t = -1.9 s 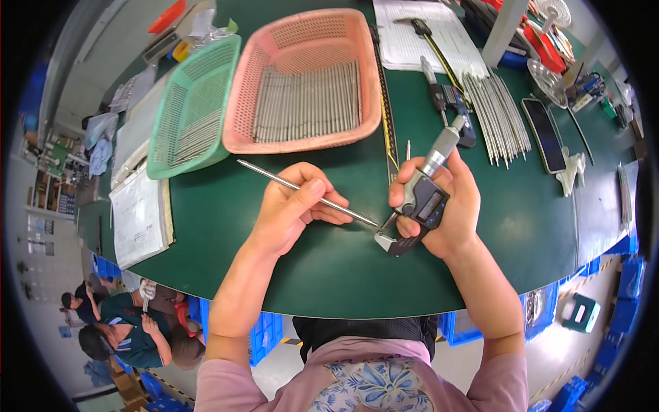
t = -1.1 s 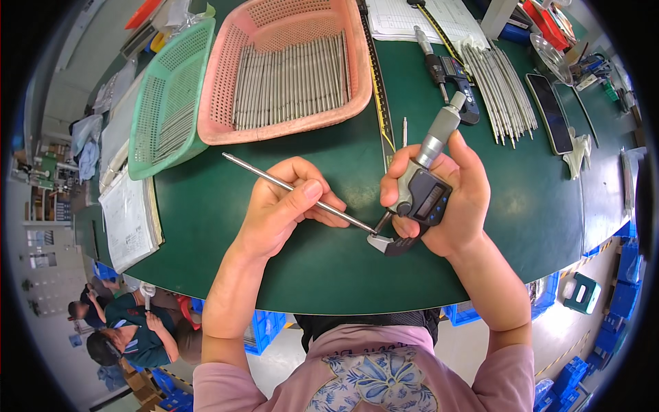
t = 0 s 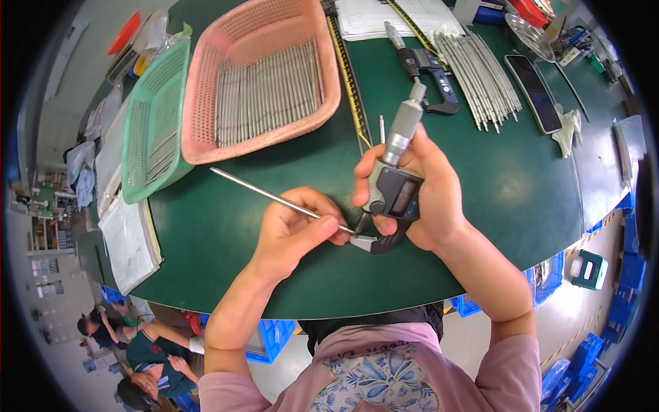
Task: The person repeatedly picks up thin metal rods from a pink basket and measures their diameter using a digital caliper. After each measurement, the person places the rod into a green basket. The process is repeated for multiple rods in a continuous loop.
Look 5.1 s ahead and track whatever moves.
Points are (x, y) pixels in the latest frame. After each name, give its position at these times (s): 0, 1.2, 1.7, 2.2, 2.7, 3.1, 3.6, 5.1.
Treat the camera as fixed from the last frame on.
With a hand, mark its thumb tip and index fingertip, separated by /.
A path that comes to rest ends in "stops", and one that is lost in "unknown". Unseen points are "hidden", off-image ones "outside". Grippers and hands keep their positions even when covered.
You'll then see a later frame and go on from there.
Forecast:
digital micrometer: (393, 185) (386, 216) (374, 220) (373, 215) (406, 170) (404, 180) (401, 182) (399, 185)
thin metal rod: hidden hidden hidden (250, 83) (247, 155) (277, 197) (279, 199) (284, 213)
left hand: (332, 218)/(330, 213) (394, 20)/(388, 36) (261, 63)/(256, 62) (250, 80)/(247, 75) (257, 151)/(257, 145) (288, 199)/(289, 189) (293, 203)/(293, 191) (350, 241)/(344, 222)
right hand: (422, 121)/(366, 171) (401, 150)/(335, 218) (387, 178)/(337, 215) (389, 174)/(337, 205) (447, 113)/(382, 151) (438, 118)/(380, 160) (438, 117)/(377, 166) (418, 118)/(371, 175)

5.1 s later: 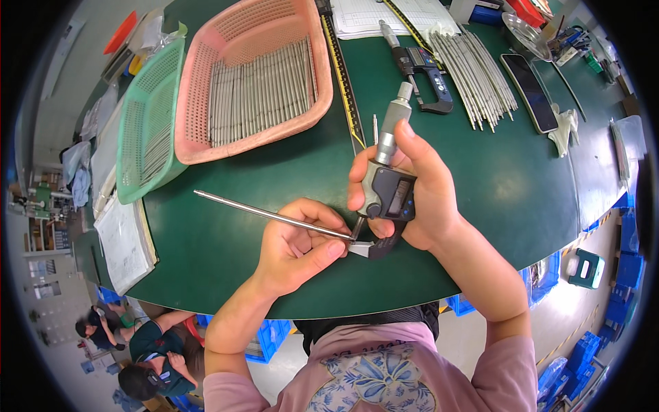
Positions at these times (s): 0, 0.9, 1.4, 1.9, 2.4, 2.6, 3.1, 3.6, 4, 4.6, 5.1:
digital micrometer: (388, 186) (386, 189) (385, 189) (384, 191) (383, 191) (381, 192) (388, 188) (419, 167) (430, 146) (378, 202) (389, 183)
thin metal rod: (273, 215) (274, 221) (275, 221) (273, 224) (271, 226) (271, 228) (257, 220) (360, 174) (312, 186) (265, 198) (269, 213)
right hand: (408, 118)/(360, 176) (407, 119)/(357, 180) (405, 122)/(355, 179) (403, 121)/(354, 184) (405, 121)/(352, 184) (402, 120)/(350, 182) (399, 142)/(357, 180) (439, 113)/(409, 96) (419, 108)/(393, 105) (387, 153)/(345, 185) (416, 121)/(360, 169)

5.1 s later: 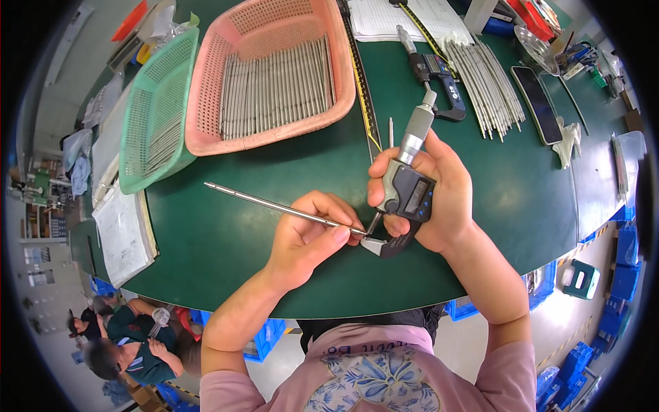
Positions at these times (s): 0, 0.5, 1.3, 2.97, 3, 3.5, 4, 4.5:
thin metal rod: (285, 209) (287, 213) (294, 212) (290, 226) (290, 225) (291, 223) (290, 238) (291, 238)
left hand: (347, 228)/(346, 221) (350, 236)/(349, 226) (351, 236)/(345, 227) (352, 247)/(345, 235) (353, 248)/(345, 234) (350, 239)/(344, 231) (351, 255)/(346, 236) (351, 255)/(350, 237)
right hand: (435, 127)/(380, 170) (437, 126)/(376, 178) (425, 127)/(373, 176) (427, 130)/(372, 183) (426, 129)/(372, 184) (424, 131)/(372, 187) (418, 131)/(369, 190) (418, 131)/(370, 194)

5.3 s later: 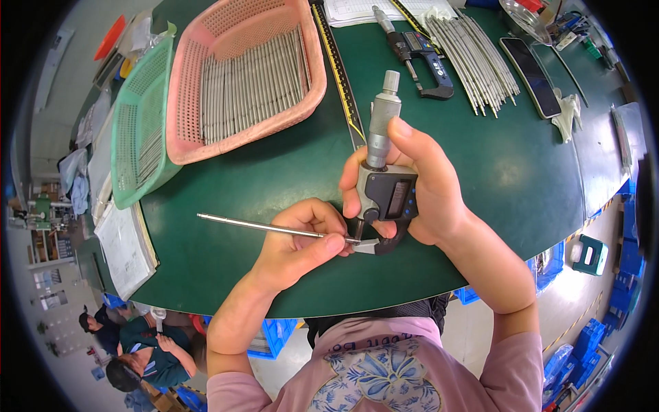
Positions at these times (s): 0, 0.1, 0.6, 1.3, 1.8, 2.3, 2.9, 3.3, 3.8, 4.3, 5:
digital micrometer: (385, 186) (383, 185) (391, 174) (381, 184) (401, 151) (396, 140) (362, 122) (351, 92) (353, 105) (385, 129) (386, 120)
thin metal rod: (278, 229) (277, 225) (143, 150) (167, 152) hidden hidden hidden hidden hidden hidden hidden
left hand: (338, 240)/(336, 231) (340, 235)/(338, 230) (172, 189)/(164, 159) (148, 165)/(157, 153) (160, 117)/(162, 113) (152, 100)/(152, 100) (263, 44)/(266, 34) (268, 43)/(267, 34) (249, 47)/(246, 40) (236, 70)/(236, 61) (242, 44)/(233, 46)
right hand: (399, 113)/(351, 185) (401, 108)/(350, 180) (427, 107)/(367, 158) (393, 138)/(347, 170) (442, 114)/(381, 126) (421, 112)/(368, 118) (383, 87)/(342, 104) (358, 76)/(327, 95) (367, 82)/(332, 99) (413, 95)/(364, 103) (404, 92)/(367, 98)

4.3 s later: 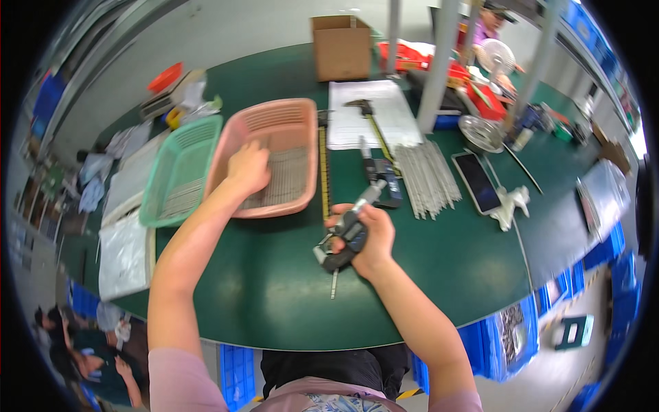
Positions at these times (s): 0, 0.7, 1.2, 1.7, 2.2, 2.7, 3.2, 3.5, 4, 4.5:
digital micrometer: (348, 227) (350, 222) (334, 221) (332, 224) (346, 242) (343, 253) (339, 256) (336, 259) (333, 257) (336, 252)
thin metal rod: hidden hidden (204, 168) (194, 191) (247, 255) (262, 265) (262, 270) (263, 274) (264, 276) (267, 265)
left hand: (261, 167)/(262, 160) (267, 145)/(260, 144) (215, 163)/(216, 163) (230, 196)/(222, 207) (247, 227)/(280, 257) (274, 250)/(294, 272) (291, 280)/(294, 278) (291, 285)/(297, 283) (292, 288)/(298, 284) (302, 288)/(301, 279)
right hand: (367, 206)/(338, 209) (364, 204)/(341, 206) (346, 198)/(329, 207) (347, 203)/(324, 208) (373, 203)/(329, 229) (365, 213)/(324, 244) (360, 217)/(320, 248) (355, 220)/(318, 251) (345, 219)/(317, 255) (351, 215)/(319, 248)

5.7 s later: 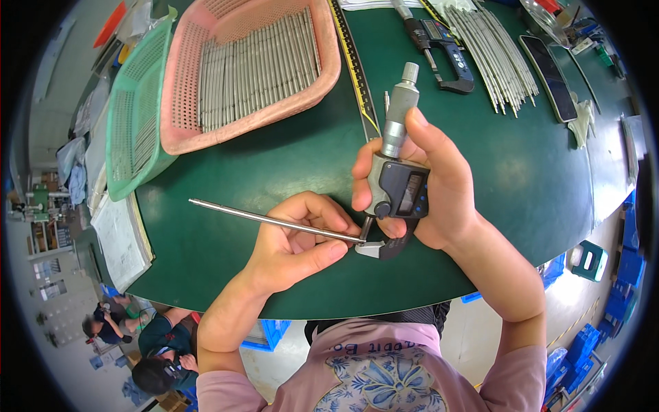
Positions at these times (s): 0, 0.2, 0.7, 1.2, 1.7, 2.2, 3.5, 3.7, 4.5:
thin metal rod: (276, 220) (276, 218) (275, 227) (276, 225) (271, 220) (275, 217) (273, 232) (275, 230) (277, 237)
right hand: (420, 107)/(363, 171) (421, 106)/(364, 172) (416, 109)/(360, 169) (415, 107)/(362, 176) (420, 109)/(359, 169) (421, 108)/(368, 156) (417, 106)/(361, 184) stops

